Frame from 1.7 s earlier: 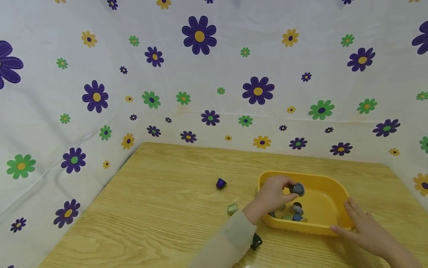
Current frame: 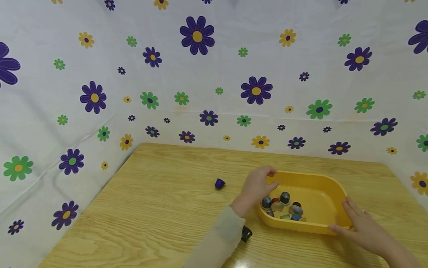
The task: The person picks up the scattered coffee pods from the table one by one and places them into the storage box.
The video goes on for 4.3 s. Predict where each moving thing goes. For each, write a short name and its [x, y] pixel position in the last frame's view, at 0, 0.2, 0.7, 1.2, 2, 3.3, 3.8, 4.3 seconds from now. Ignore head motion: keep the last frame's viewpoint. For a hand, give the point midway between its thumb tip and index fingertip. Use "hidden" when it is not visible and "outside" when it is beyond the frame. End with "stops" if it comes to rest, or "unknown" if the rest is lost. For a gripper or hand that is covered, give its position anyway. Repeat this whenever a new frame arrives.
light green coffee pod: [232, 210] [232, 210] [232, 210] [232, 210] [232, 206] [233, 202] [240, 188] [256, 188]
left hand: [267, 175] [259, 173] [245, 174] [237, 185] [231, 202] [231, 200] [237, 186] [253, 187]

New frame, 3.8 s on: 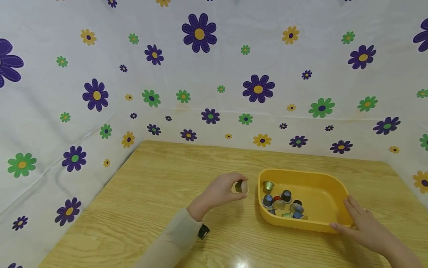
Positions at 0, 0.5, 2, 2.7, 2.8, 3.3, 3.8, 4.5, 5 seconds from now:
light green coffee pod: [241, 187] [258, 186] [307, 192] [321, 216] stops
left hand: [238, 184] [255, 185] [301, 191] [308, 194] [307, 194] [289, 189] [260, 181] [226, 175] [215, 173]

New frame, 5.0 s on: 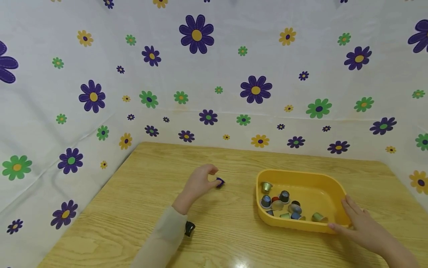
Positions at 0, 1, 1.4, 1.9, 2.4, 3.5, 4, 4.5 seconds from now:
purple coffee pod: [219, 182] [220, 182] [222, 185] [222, 185] [229, 178] [290, 190] [308, 191] [315, 193]
left hand: [213, 174] [212, 181] [216, 183] [217, 185] [225, 179] [282, 190] [299, 191] [305, 191]

